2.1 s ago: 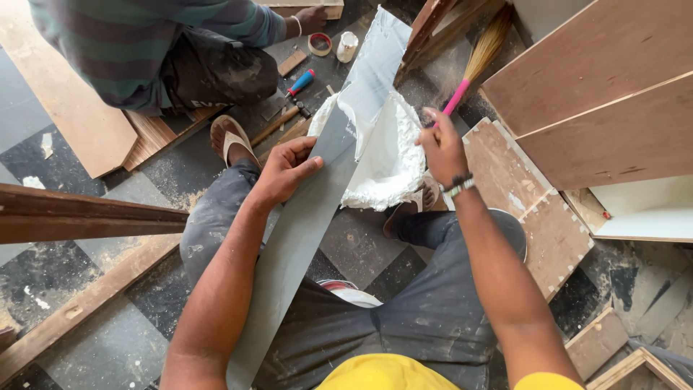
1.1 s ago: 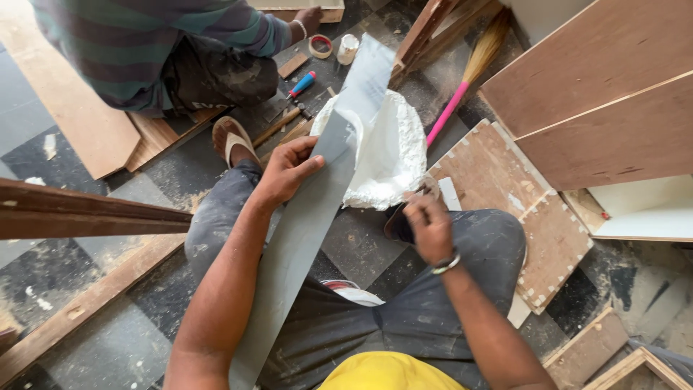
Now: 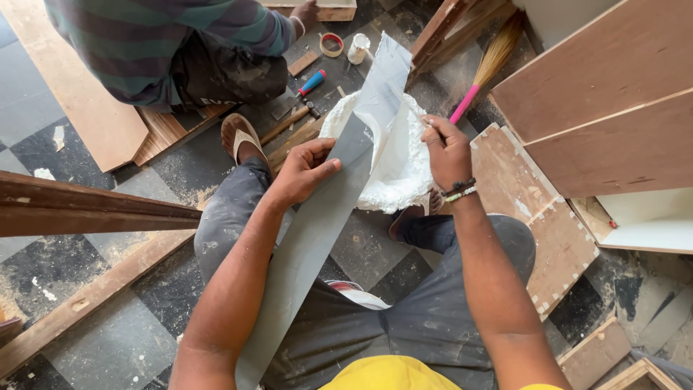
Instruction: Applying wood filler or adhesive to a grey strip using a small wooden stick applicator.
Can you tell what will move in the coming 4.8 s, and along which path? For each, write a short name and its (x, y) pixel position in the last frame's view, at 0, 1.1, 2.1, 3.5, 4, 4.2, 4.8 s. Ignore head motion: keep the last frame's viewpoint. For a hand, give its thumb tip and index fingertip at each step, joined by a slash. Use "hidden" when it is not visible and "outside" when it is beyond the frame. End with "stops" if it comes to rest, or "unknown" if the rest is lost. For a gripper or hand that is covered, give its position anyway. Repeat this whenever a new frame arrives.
long grey laminate strip: (324, 203) (324, 204) (320, 210) (357, 98) (344, 97) stops
flat wooden applicator stick: (406, 113) (416, 181) (379, 207) outside outside outside (434, 11)
left hand: (338, 163)/(344, 145) (331, 176)/(341, 145) (324, 168)/(341, 140) (295, 257)/(289, 245) (274, 285)/(272, 274) (272, 287)/(270, 276) (279, 292)/(277, 278)
right hand: (423, 131)/(419, 121) (428, 193)/(425, 180) (394, 240)/(394, 223) (460, 63)/(463, 55) (521, 60)/(498, 34) (527, 23)/outside (469, 58)/(455, 38)

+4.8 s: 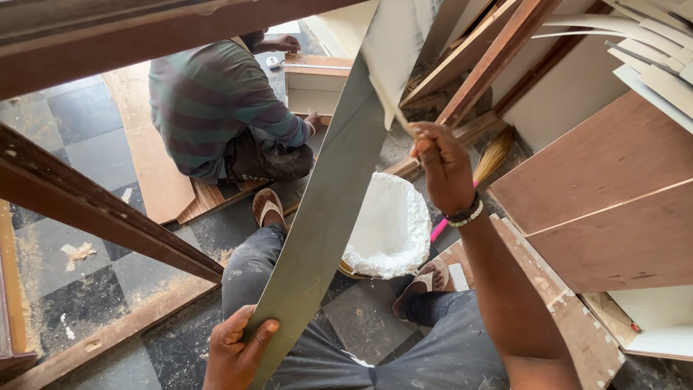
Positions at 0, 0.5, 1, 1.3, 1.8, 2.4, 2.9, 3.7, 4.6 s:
flat wooden applicator stick: (397, 112) (392, 71) (360, 98) (376, 179) (445, 95) (381, 120) (359, 161) (403, 68) (399, 69)
left hand: (275, 323)/(276, 312) (275, 320)/(275, 309) (271, 320)/(272, 307) (270, 318)/(270, 304) (272, 321)/(274, 305) (274, 324)/(275, 307) (271, 316)/(271, 300) (275, 314)/(276, 300) (276, 309)/(275, 295)
right hand: (423, 140)/(415, 128) (427, 119)/(419, 108) (394, 156)/(393, 138) (403, 219)/(404, 205) (466, 125)/(457, 113) (415, 151)/(405, 138) (407, 205)/(400, 196) (458, 105)/(446, 95) (436, 119)/(426, 109)

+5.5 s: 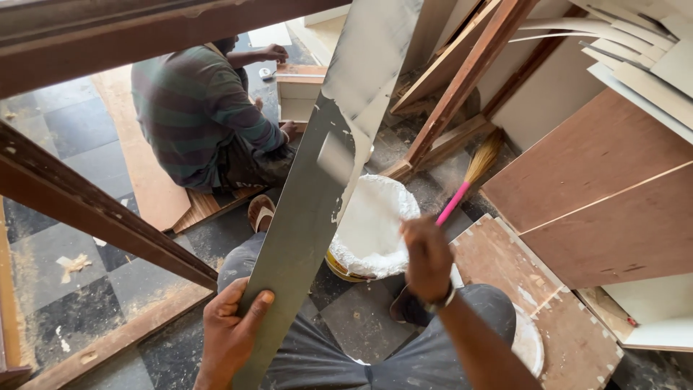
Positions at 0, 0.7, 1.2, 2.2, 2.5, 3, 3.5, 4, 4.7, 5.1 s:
long grey laminate strip: (323, 173) (330, 164) (335, 165) (336, 169) (337, 163) (334, 163) (332, 160) (330, 155) stops
flat wooden applicator stick: (368, 195) (359, 130) (366, 96) (368, 189) (427, 81) (379, 103) (358, 104) (386, 94) (378, 77) (382, 84)
left hand: (270, 294)/(271, 280) (281, 299)/(282, 284) (284, 285)/(285, 269) (293, 256)/(292, 242) (303, 239)/(303, 227) (303, 244)/(302, 231) (297, 240)/(295, 226) (296, 236)/(294, 224) stops
right hand: (410, 232)/(407, 234) (400, 172)/(392, 159) (410, 156)/(401, 143) (418, 224)/(412, 213) (465, 130)/(461, 114) (417, 144)/(409, 133) (405, 153)/(397, 138) (448, 125)/(437, 113) (434, 104)/(422, 96) (438, 120)/(426, 119)

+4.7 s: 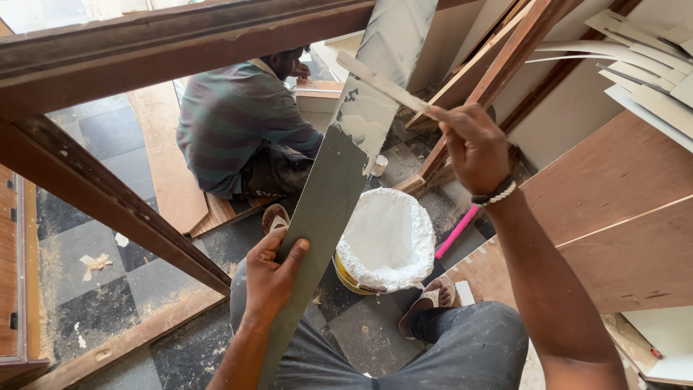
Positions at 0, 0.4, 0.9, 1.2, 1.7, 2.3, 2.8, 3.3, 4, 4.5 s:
long grey laminate strip: (342, 165) (340, 165) (340, 162) (340, 162) (337, 162) (327, 135) (345, 170) (338, 194) (372, 166) (367, 162)
flat wooden applicator stick: (392, 91) (395, 98) (347, 138) (416, 70) (334, 140) (437, 177) (415, 191) (430, 250) hidden hidden
left hand: (306, 242)/(305, 230) (304, 241)/(303, 229) (304, 242)/(302, 229) (304, 242)/(303, 229) (302, 239)/(300, 226) (303, 168)/(307, 158) (338, 105)/(344, 101) (338, 221)/(338, 220) (339, 232)/(339, 232) (337, 234)/(339, 235)
right hand: (446, 119)/(434, 111) (449, 135)/(437, 133) (414, 145)/(405, 144) (453, 119)/(444, 108) (395, 169)/(381, 156) (436, 243)/(436, 219) (418, 265)/(414, 244) (444, 263)/(441, 255) (390, 253)/(391, 250) (403, 249)/(399, 247)

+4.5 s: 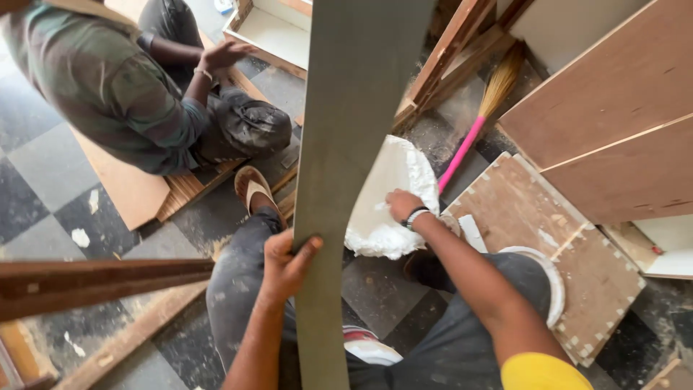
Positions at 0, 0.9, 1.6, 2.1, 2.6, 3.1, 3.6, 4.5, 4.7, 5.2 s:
long grey laminate strip: (341, 135) (316, 169) (318, 171) (332, 159) (338, 160) stops
flat wooden applicator stick: hidden (422, 174) (409, 178) (480, 54) (426, 38) (400, 65) (407, 63) outside outside (428, 1)
left hand: (319, 239)/(322, 237) (312, 247)/(314, 239) (310, 247)/(314, 240) (317, 245)/(321, 243) (320, 252)/(324, 244) stops
right hand: (394, 204)/(389, 202) (449, 210)/(443, 203) (435, 215)/(421, 224) (497, 120)/(473, 113) (449, 88)/(438, 74) (439, 114)/(435, 83) (448, 113)/(424, 127) (557, 42)/(543, 18) outside (476, 35)/(463, 20)

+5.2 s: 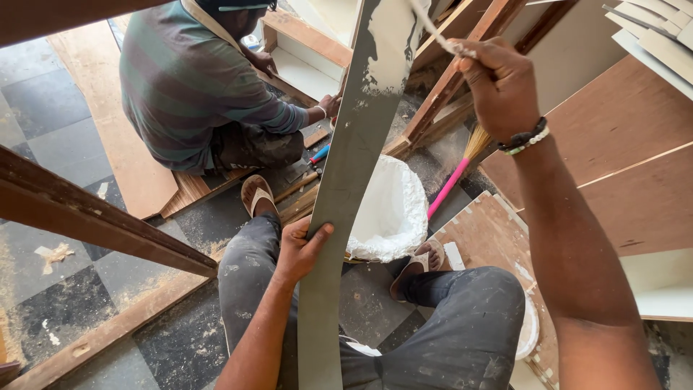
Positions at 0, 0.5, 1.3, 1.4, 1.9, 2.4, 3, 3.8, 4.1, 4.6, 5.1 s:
flat wooden applicator stick: (433, 29) (418, 28) (467, 22) (454, 14) (388, 50) (378, 146) (423, 18) (396, 38) (371, 77) (403, 174) (454, 23)
right hand: (464, 54)/(456, 44) (438, 69)/(434, 58) (495, 61)/(492, 45) (484, 47)/(478, 36) (448, 77)/(437, 70) (422, 165)/(417, 155) (483, 33)/(480, 28) (461, 59)/(450, 49) (426, 95)/(418, 85) (449, 187)/(444, 179) (487, 62)/(485, 42)

